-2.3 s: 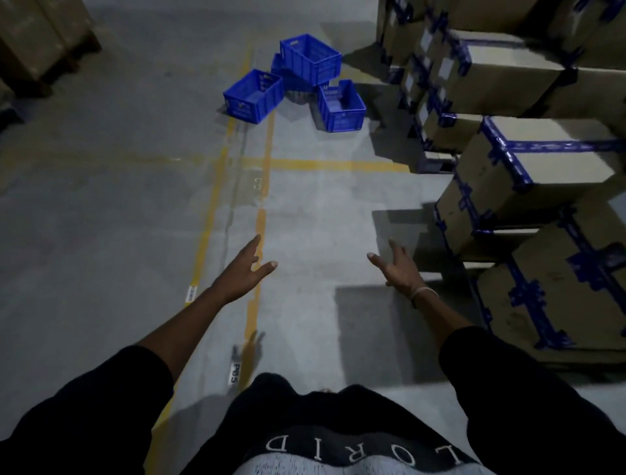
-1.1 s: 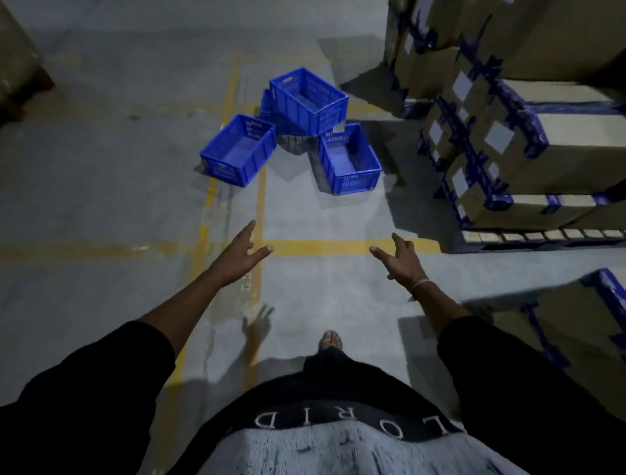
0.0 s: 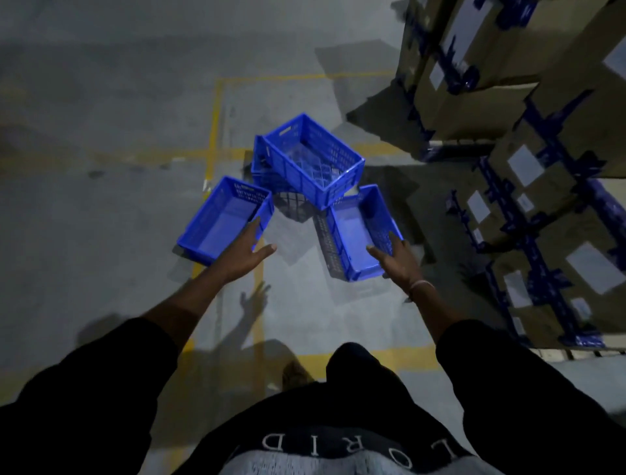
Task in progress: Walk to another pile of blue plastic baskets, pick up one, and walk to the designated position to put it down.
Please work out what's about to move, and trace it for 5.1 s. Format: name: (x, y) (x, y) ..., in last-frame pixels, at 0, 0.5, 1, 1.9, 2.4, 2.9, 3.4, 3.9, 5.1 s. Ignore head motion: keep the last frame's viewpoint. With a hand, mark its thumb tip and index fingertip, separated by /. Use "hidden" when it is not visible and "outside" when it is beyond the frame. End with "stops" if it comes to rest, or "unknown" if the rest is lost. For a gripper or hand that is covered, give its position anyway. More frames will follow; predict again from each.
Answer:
blue plastic basket with lattice bottom: (313, 160) (313, 160) (313, 160) (313, 160) (317, 158) (328, 124) (345, 119) (372, 188) outside
left hand: (277, 246)/(258, 218) (280, 145)/(269, 127) (299, 104)/(294, 91) (291, 131)/(293, 119) (291, 132)/(292, 124) (292, 90)/(303, 81) (316, 70)/(333, 62) (369, 118)/(392, 113) (570, 423)/(625, 474)
right hand: (367, 246)/(388, 235) (353, 154)/(368, 154) (349, 109)/(361, 124) (331, 160)/(347, 162) (336, 166)/(354, 165) (359, 145)/(376, 136) (377, 153)/(398, 143) (379, 251)/(411, 247) outside

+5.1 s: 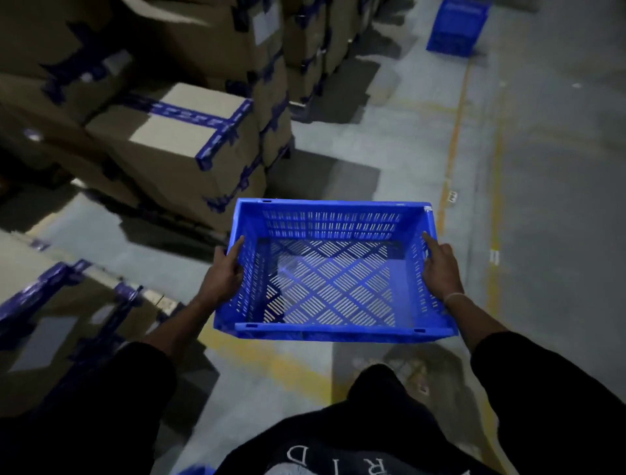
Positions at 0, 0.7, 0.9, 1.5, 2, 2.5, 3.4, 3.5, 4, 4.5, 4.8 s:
blue plastic basket with lattice bottom: (335, 271) (407, 165) (415, 144) (433, 83) (465, 45) (472, 20) outside outside outside outside outside
left hand: (239, 269)/(240, 238) (336, 150)/(342, 128) (352, 126)/(356, 108) (382, 65)/(387, 49) (423, 28)/(426, 13) (434, 6)/outside outside outside outside outside outside
right hand: (429, 260)/(427, 234) (491, 162)/(491, 144) (493, 140)/(494, 124) (500, 79)/(503, 68) (523, 40)/(526, 29) (523, 15)/(525, 5) outside outside outside outside outside

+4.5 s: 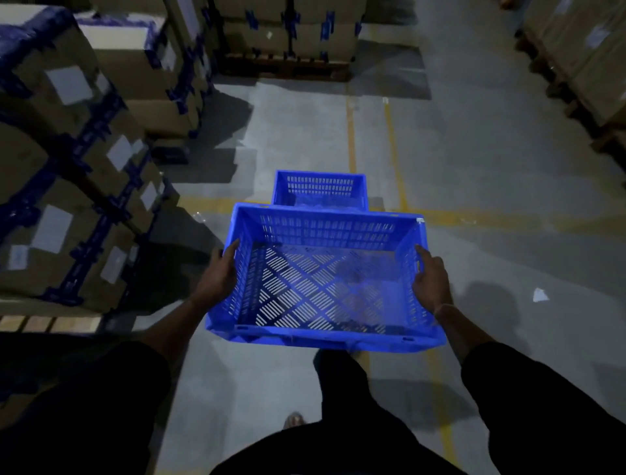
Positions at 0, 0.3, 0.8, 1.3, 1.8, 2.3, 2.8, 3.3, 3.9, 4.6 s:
blue plastic basket with lattice bottom: (326, 279) (331, 217) (326, 173) (322, 168) stops
left hand: (238, 271)/(237, 240) (258, 215)/(257, 191) (270, 176)/(269, 155) (276, 169)/(276, 150) (282, 164)/(275, 154) (281, 178)/(282, 160) (289, 178)/(282, 165) (293, 138)/(276, 131) (298, 152)/(264, 139) (282, 248)/(238, 269)
right hand: (424, 279)/(418, 249) (410, 218)/(406, 195) (385, 176)/(390, 157) (369, 171)/(373, 155) (365, 177)/(371, 156) (361, 177)/(366, 159) (358, 183)/(366, 165) (337, 139)/(349, 125) (315, 123)/(311, 105) (271, 200)/(243, 181)

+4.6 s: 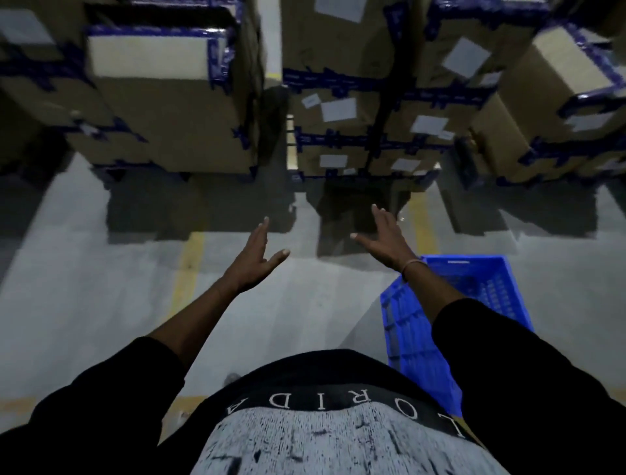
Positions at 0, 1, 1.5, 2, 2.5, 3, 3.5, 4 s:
left hand: (290, 251)/(268, 216) outside outside outside outside outside outside outside
right hand: (353, 236)/(375, 207) (50, 205)/(65, 177) outside outside outside outside outside outside

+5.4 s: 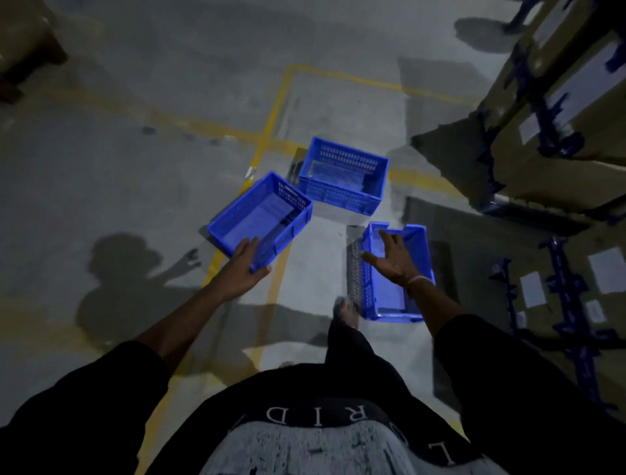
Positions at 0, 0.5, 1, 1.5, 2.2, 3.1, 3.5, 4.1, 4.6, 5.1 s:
blue plastic basket with solid bottom: (260, 220) (260, 220) (260, 220) (260, 220) (263, 221) (222, 154) (216, 173) (217, 229) (211, 375) outside
left hand: (270, 269)/(256, 239) (264, 193)/(238, 190) (240, 195)/(222, 178) (235, 211)/(221, 220) (237, 238)/(221, 243) (181, 187)/(157, 199) (202, 239)/(175, 241) (263, 307)/(235, 321) outside outside
right hand: (361, 255)/(382, 234) (329, 159)/(337, 143) (289, 155)/(293, 144) (286, 188)/(287, 180) (287, 192)/(282, 181) (253, 83)/(238, 76) (221, 85)/(202, 82) (175, 135)/(153, 142) (121, 284)/(95, 303) outside

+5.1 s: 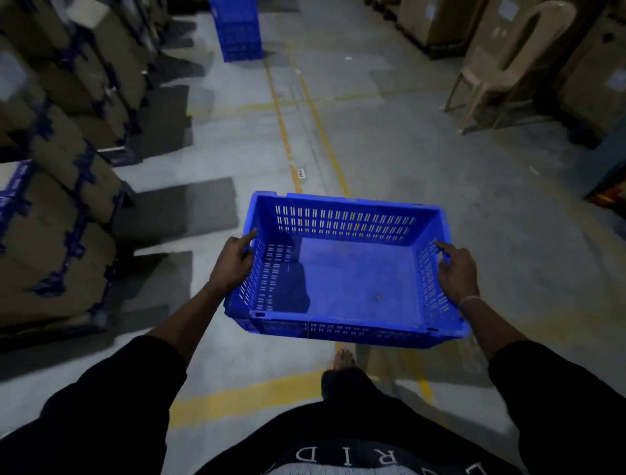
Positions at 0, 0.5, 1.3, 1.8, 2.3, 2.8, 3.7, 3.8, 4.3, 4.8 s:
blue plastic basket with solid bottom: (346, 271) (319, 182) (253, 100) (249, 63) (240, 37) (224, 10) outside outside outside outside
left hand: (254, 249)/(259, 228) (246, 178)/(239, 162) (200, 102)/(195, 88) (201, 64)/(200, 56) (198, 40)/(197, 34) (187, 13)/(188, 2) outside outside outside outside
right hand: (444, 263)/(441, 245) (392, 167)/(386, 155) (311, 91)/(307, 84) (296, 54)/(294, 51) (280, 29)/(278, 26) (263, 9)/(261, 5) outside outside outside outside

